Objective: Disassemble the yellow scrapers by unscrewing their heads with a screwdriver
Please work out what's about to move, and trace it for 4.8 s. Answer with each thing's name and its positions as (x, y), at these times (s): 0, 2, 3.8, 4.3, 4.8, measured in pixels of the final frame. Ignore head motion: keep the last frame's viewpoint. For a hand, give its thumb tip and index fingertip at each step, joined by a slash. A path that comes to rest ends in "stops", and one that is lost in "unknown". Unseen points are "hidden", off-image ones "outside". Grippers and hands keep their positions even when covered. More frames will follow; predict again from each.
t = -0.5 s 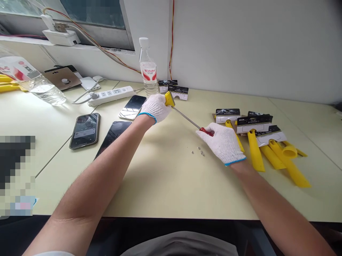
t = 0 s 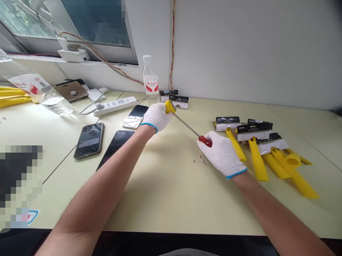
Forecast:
right hand: (200, 141)/(205, 145) (202, 135)/(205, 136) (203, 135)/(204, 131) (201, 137)/(205, 136) (202, 136)/(208, 147)

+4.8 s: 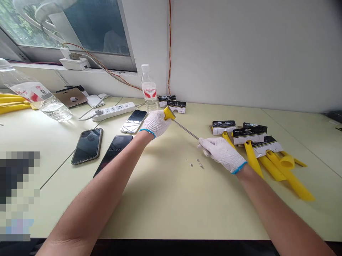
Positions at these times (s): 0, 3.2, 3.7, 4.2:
yellow scraper: (168, 114) hidden (166, 111) (166, 131)
right hand: (199, 140)/(206, 151) (200, 137)/(210, 149) (204, 137)/(208, 145) (207, 139)/(206, 140)

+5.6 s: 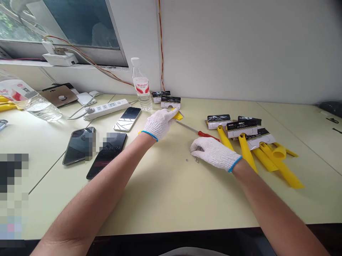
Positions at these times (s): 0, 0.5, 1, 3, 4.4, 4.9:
yellow scraper: (170, 118) (172, 120) hidden (182, 131) hidden hidden
small metal nut: hidden (192, 153) (195, 134) hidden hidden hidden
small metal screw: (197, 161) (197, 161) (197, 161) (197, 161) (197, 161) (198, 148)
right hand: (194, 152)/(195, 156) (195, 151)/(195, 155) (196, 136)/(196, 137) (199, 126)/(196, 133) (194, 143)/(193, 141) unknown

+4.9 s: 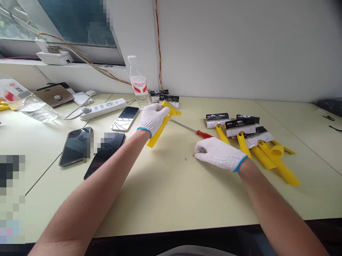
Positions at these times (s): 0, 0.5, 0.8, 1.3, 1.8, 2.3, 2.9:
small metal screw: (196, 147) (197, 134) (196, 131) hidden hidden hidden hidden

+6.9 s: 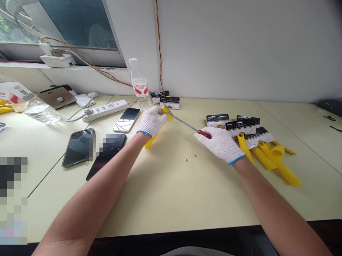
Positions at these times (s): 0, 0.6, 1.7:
yellow scraper: (159, 124) (164, 113) (164, 112)

